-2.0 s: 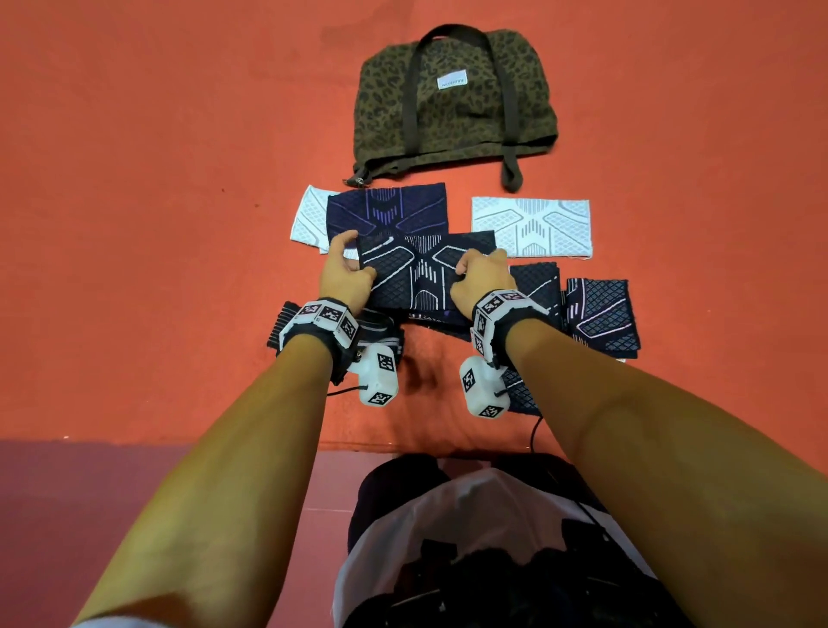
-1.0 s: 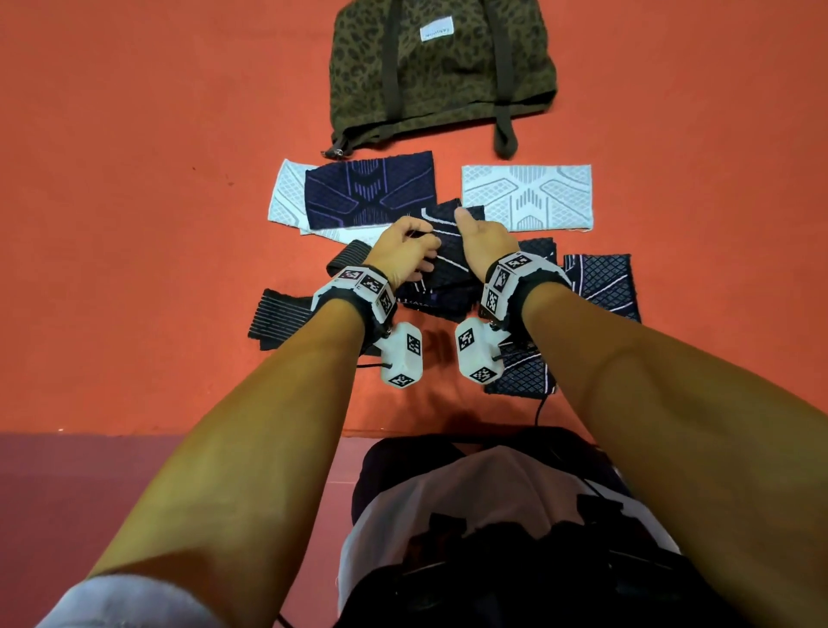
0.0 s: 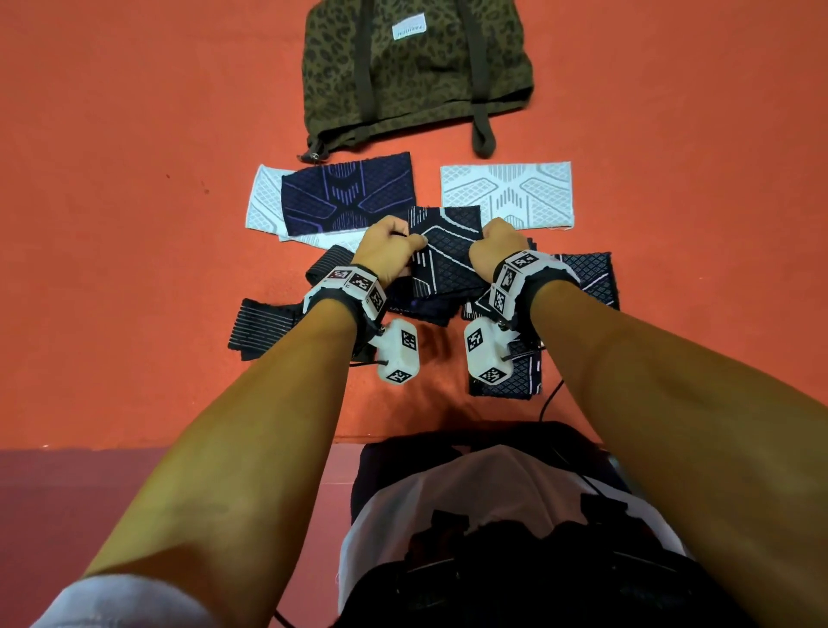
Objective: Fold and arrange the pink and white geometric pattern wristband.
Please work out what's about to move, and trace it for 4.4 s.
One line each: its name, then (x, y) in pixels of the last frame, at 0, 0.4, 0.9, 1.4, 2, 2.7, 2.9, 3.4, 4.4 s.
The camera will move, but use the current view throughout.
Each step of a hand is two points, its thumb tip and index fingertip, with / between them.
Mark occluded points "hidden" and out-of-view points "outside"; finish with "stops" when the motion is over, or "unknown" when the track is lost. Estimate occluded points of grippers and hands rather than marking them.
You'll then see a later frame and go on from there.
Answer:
black sleeve with white geometric lines: (446, 251) (497, 260) (513, 278) (506, 278) (515, 258) stops
white geometric pattern sleeve: (507, 194) (507, 194) (507, 194) (507, 194) (507, 194) (507, 194) (507, 194) (503, 193) (416, 167)
left hand: (421, 241)/(407, 236) (468, 258)/(461, 240) (473, 273)/(472, 262) (484, 281)/(489, 269) (468, 197)/(472, 193) (462, 193)/(454, 193) (465, 194)/(459, 194) (463, 188)/(466, 181) (373, 190)/(377, 164)
right hand: (485, 249)/(484, 243) (534, 251)/(536, 250) (542, 280)/(565, 249) (516, 278)/(513, 267) (521, 222)/(521, 210) (530, 206)/(537, 194) (530, 207)/(547, 188) (537, 197)/(544, 195) (454, 173)/(447, 165)

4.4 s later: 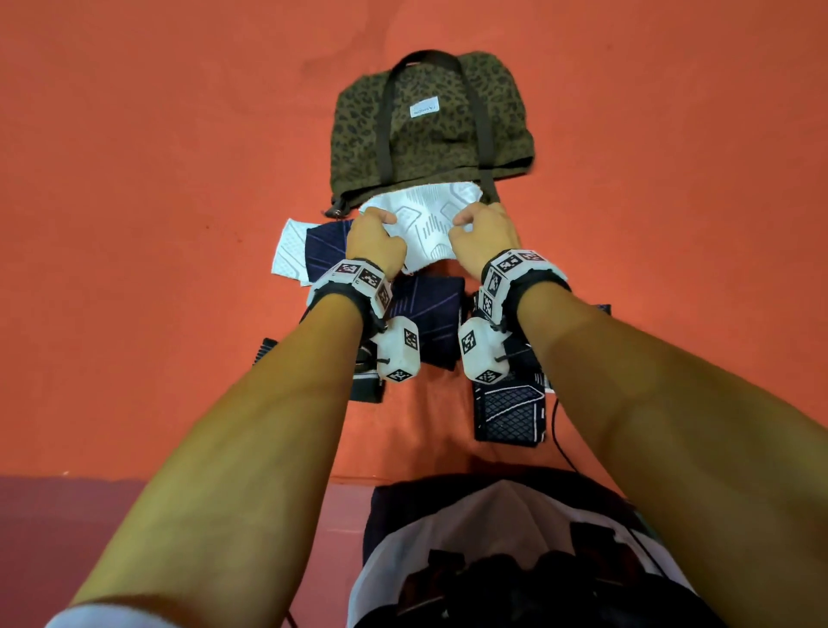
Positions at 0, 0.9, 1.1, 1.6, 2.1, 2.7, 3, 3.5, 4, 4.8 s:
white geometric pattern sleeve: (427, 225) (405, 295) (395, 299) (399, 293) (434, 300) (452, 304) (437, 311) (430, 322) stops
navy sleeve with purple geometric lines: (329, 246) (329, 246) (329, 246) (329, 246) (329, 246) (329, 246) (329, 246) (329, 246) (329, 246) (361, 243)
left hand: (388, 245)/(393, 222) (349, 296)/(362, 279) (338, 304)/(350, 284) (347, 300)/(361, 277) (434, 302)/(422, 266) (458, 311)/(448, 280) (439, 295)/(439, 285) (416, 292)/(418, 289) (349, 263)/(350, 262) (327, 255)/(326, 254)
right hand: (461, 232)/(455, 224) (443, 298)/(452, 278) (424, 301)/(438, 274) (404, 311)/(400, 292) (459, 293)/(453, 290) (469, 282)/(467, 285) (449, 288)/(444, 284) (457, 281)/(454, 276) (387, 252)/(388, 248) (379, 250)/(403, 226)

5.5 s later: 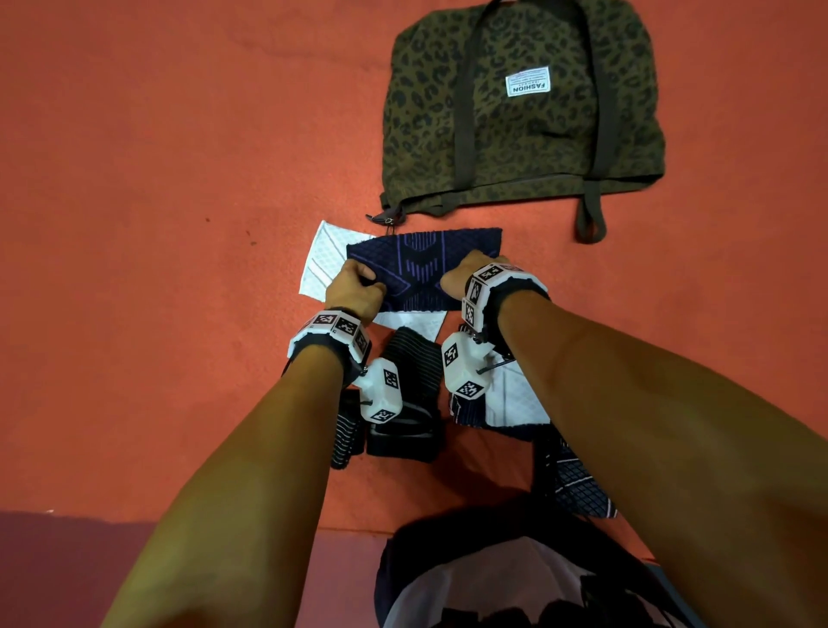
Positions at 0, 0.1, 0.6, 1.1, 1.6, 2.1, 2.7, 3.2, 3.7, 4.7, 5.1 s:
navy sleeve with purple geometric lines: (422, 269) (421, 269) (422, 270) (451, 289) (510, 338) (515, 384) (531, 369) (565, 386) (557, 382) (545, 395) (536, 404)
left hand: (376, 285)/(371, 276) (374, 285)/(370, 276) (370, 285)/(382, 268) (395, 301)/(409, 279) (441, 338)/(458, 315) (447, 384)/(466, 364) (511, 365)/(472, 309) (552, 389)/(548, 344) (536, 368)/(535, 342) (503, 371)/(495, 369) (514, 375)/(495, 376)
right hand: (457, 281)/(458, 288) (459, 280)/(458, 289) (465, 275)/(464, 282) (492, 291)/(483, 287) (553, 345)/(542, 346) (555, 377)/(553, 379) (520, 397)/(506, 367) (590, 338)/(583, 380) (590, 358)/(581, 362) (573, 368)/(586, 359) (545, 386)/(545, 375)

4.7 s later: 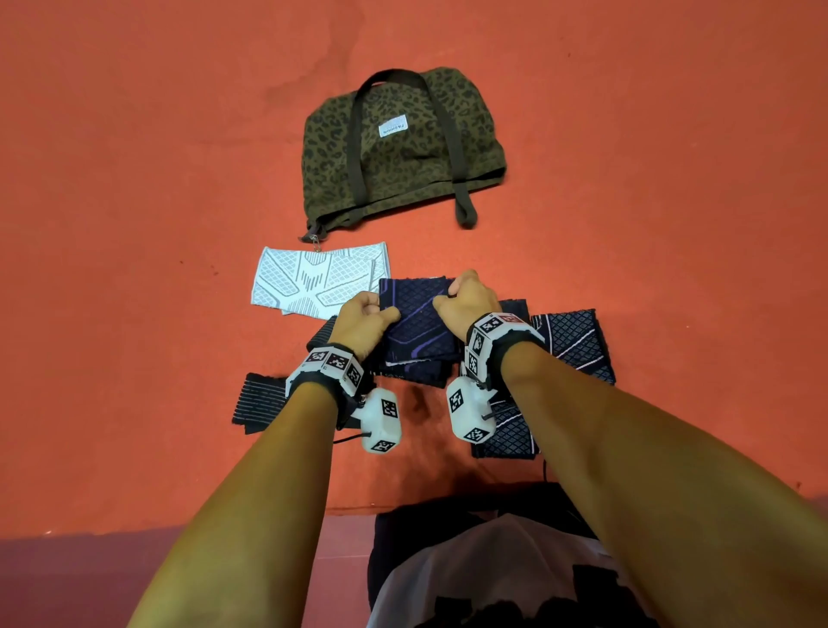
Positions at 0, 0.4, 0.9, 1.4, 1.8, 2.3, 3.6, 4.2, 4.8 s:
navy sleeve with purple geometric lines: (419, 319) (409, 321) (421, 352) stops
white geometric pattern sleeve: (316, 278) (316, 278) (316, 278) (316, 278) (316, 278) (316, 278) (315, 243) (389, 289) (386, 300)
left hand: (395, 315)/(385, 310) (399, 312)/(379, 311) (349, 313)/(341, 312) (266, 310)/(264, 308) (259, 305)/(259, 303) (268, 300)/(262, 293) (288, 261)/(270, 248) (327, 289)/(334, 277) (336, 320)/(332, 314)
right hand: (441, 298)/(454, 292) (421, 314)/(420, 306) (378, 297)/(379, 299) (309, 295)/(309, 294) (311, 297)/(318, 292) (336, 297)/(352, 276) (345, 229)/(344, 233) (454, 259)/(452, 266) (413, 309)/(406, 291)

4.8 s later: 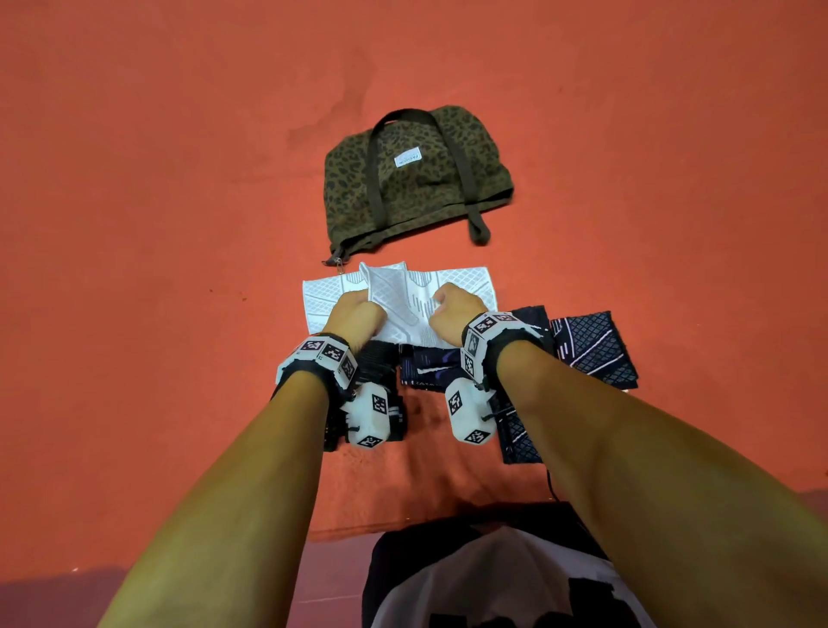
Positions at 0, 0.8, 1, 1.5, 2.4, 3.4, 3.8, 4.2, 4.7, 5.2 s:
white geometric pattern sleeve: (419, 308) (461, 304) (461, 304) (462, 305) (469, 304) (529, 335) (524, 320) stops
left hand: (373, 329)/(372, 321) (459, 310)/(458, 315) (467, 315)/(464, 309) (441, 309)/(446, 297) (452, 302)/(442, 310) (504, 336)/(504, 338) (474, 308)/(477, 309) (389, 297)/(394, 295) (331, 290)/(332, 286) (324, 302)/(320, 299)
right hand: (443, 316)/(434, 301) (492, 290)/(488, 303) (475, 279)/(480, 308) (500, 309)/(501, 305) (504, 308)/(503, 299) (558, 339)/(563, 327) (508, 306)/(505, 298) (425, 285)/(420, 273) (366, 284)/(373, 269) (369, 298)/(382, 281)

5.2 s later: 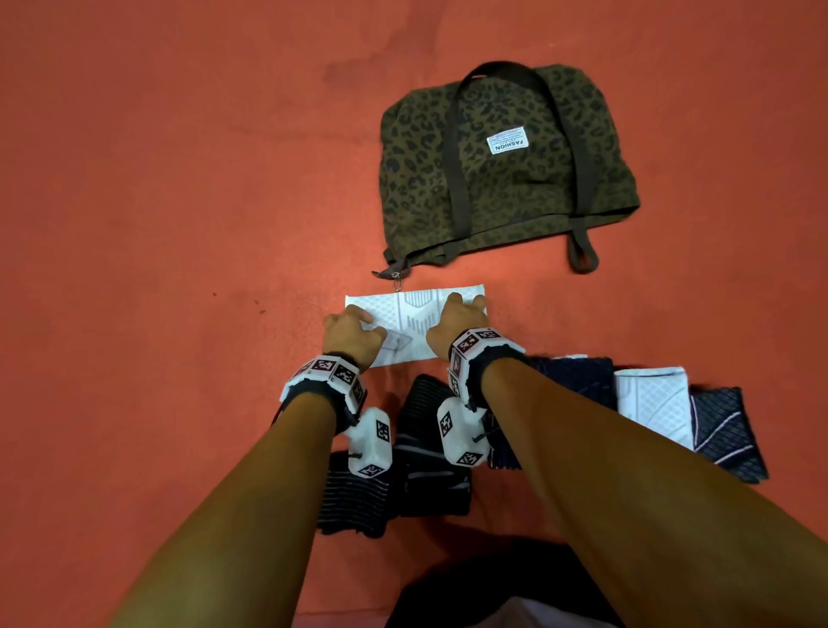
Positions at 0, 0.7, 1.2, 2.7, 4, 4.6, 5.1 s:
white geometric pattern sleeve: (415, 322) (417, 324) (468, 306) (536, 403) (565, 393) (548, 409) (550, 408)
left hand: (377, 330)/(369, 322) (376, 325)/(377, 316) (416, 312)/(420, 301) (482, 383)/(485, 384) (536, 381)/(526, 381) (523, 397)/(511, 399) (535, 397)/(518, 398)
right hand: (443, 338)/(454, 310) (451, 322)/(466, 312) (516, 294)/(520, 296) (572, 412)/(546, 391) (622, 397)/(612, 376) (593, 416)/(600, 388) (605, 406)/(602, 383)

